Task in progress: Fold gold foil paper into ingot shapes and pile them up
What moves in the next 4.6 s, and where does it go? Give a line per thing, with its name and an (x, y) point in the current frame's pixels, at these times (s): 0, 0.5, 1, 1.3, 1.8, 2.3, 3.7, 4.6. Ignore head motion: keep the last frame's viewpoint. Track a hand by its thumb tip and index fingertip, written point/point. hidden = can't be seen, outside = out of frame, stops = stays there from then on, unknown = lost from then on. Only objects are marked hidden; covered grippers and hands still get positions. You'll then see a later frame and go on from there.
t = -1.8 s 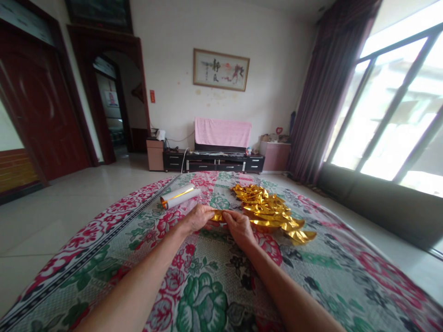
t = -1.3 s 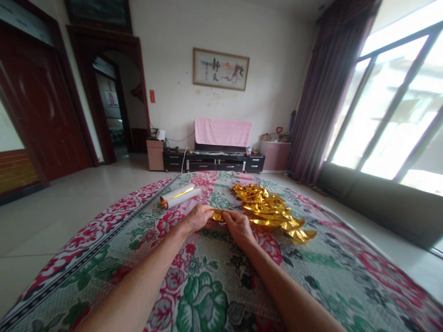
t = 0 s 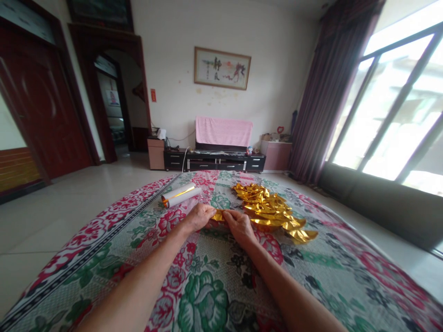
gold foil ingot: (218, 216) (218, 216) (219, 215) (219, 215) (220, 215) (218, 215) (216, 211) (245, 215)
left hand: (218, 211)/(217, 219) (219, 213)/(222, 216) (218, 214)/(223, 214) (218, 214)/(223, 214) (219, 214)/(223, 216) (217, 212)/(222, 216) (208, 198)/(215, 211) (234, 213)/(238, 214)
right hand: (224, 212)/(220, 215) (225, 213)/(219, 214) (225, 211)/(221, 211) (225, 212)/(220, 212) (226, 211)/(220, 212) (225, 212)/(220, 213) (230, 217)/(225, 209) (265, 221)/(256, 218)

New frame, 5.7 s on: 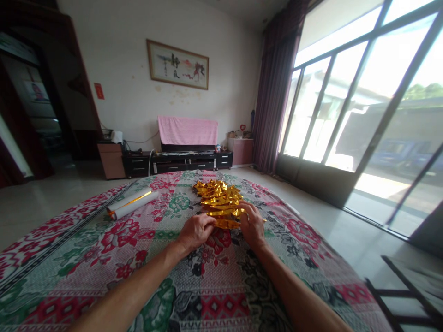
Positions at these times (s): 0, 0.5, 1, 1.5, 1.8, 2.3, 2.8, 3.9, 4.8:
gold foil ingot: (225, 223) (225, 219) (217, 214) (216, 216) (216, 217) (217, 217) (226, 218) stops
left hand: (212, 226)/(218, 223) (213, 222)/(218, 222) (212, 218)/(213, 218) (215, 230)/(219, 224) (202, 216)/(211, 208) (207, 219)/(212, 219) (212, 221)/(216, 223) (213, 221)/(217, 221) (215, 222)/(220, 219)
right hand: (245, 214)/(237, 208) (246, 211)/(238, 206) (226, 213)/(220, 210) (223, 215)/(221, 217) (225, 218)/(220, 217) (230, 214)/(222, 215) (256, 204)/(250, 201) (257, 218)/(253, 221) (255, 216)/(250, 219)

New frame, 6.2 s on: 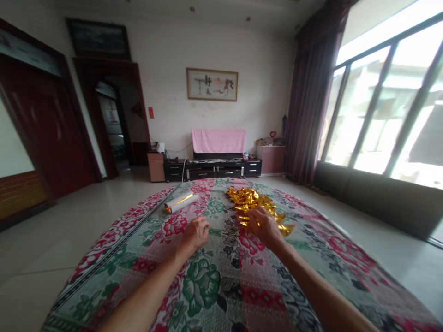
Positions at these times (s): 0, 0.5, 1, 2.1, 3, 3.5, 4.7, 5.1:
gold foil sheet with white back: hidden hidden (175, 204) (196, 215) (199, 207) (203, 214) (201, 224) (200, 221)
right hand: (250, 215)/(245, 217) (202, 221)/(197, 222) (203, 221)/(197, 224) (206, 207)/(207, 206) (207, 213)/(202, 202) (213, 214)/(206, 207) (214, 228)/(206, 223) (210, 223)/(209, 228)

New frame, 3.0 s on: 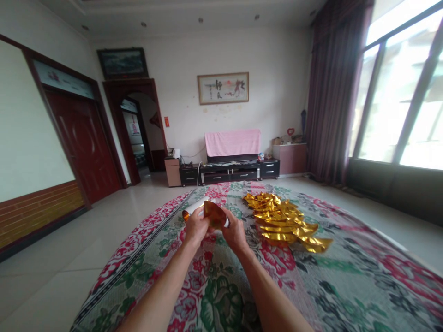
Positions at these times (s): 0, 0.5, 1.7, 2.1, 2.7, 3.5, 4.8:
gold foil sheet with white back: (215, 216) (219, 223) (218, 235) (217, 231) (217, 228) (217, 233) (217, 224)
left hand: (210, 218)/(207, 209) (213, 226)/(217, 221) (206, 242)/(215, 239) unknown
right hand: (224, 223)/(218, 210) (230, 224)/(223, 216) (233, 239)/(223, 233) (228, 234)/(227, 239) (228, 226)/(229, 235) (226, 229)/(228, 229) (228, 219)/(226, 215)

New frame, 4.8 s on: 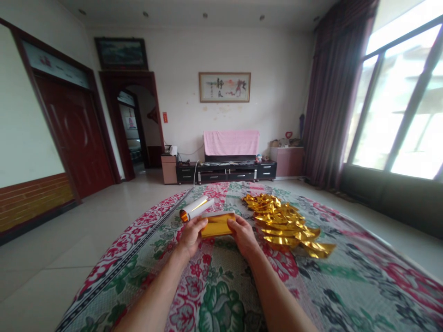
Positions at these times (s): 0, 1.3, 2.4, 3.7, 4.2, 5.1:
gold foil sheet with white back: (217, 225) (221, 225) (222, 226) (219, 237) stops
left hand: (208, 221)/(209, 217) (209, 220)/(208, 223) (208, 221)/(209, 227) (204, 229)/(204, 235) (206, 231)/(206, 228) (216, 240)/(208, 234)
right hand: (229, 220)/(227, 215) (234, 217)/(232, 217) (235, 217)/(234, 218) (235, 231)/(232, 231) (235, 230)/(234, 227) (228, 239)/(230, 235)

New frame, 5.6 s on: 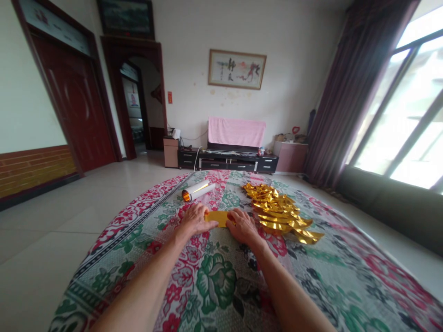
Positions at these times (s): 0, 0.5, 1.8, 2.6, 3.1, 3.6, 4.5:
gold foil sheet with white back: (217, 219) (220, 219) (218, 219) (221, 218) (225, 211) (224, 205) (225, 211)
left hand: (215, 223)/(208, 214) (214, 223)/(208, 215) (206, 226)/(207, 216) (210, 218)/(214, 203) (213, 209)/(216, 197) (214, 205)/(216, 195) (217, 210)/(218, 203)

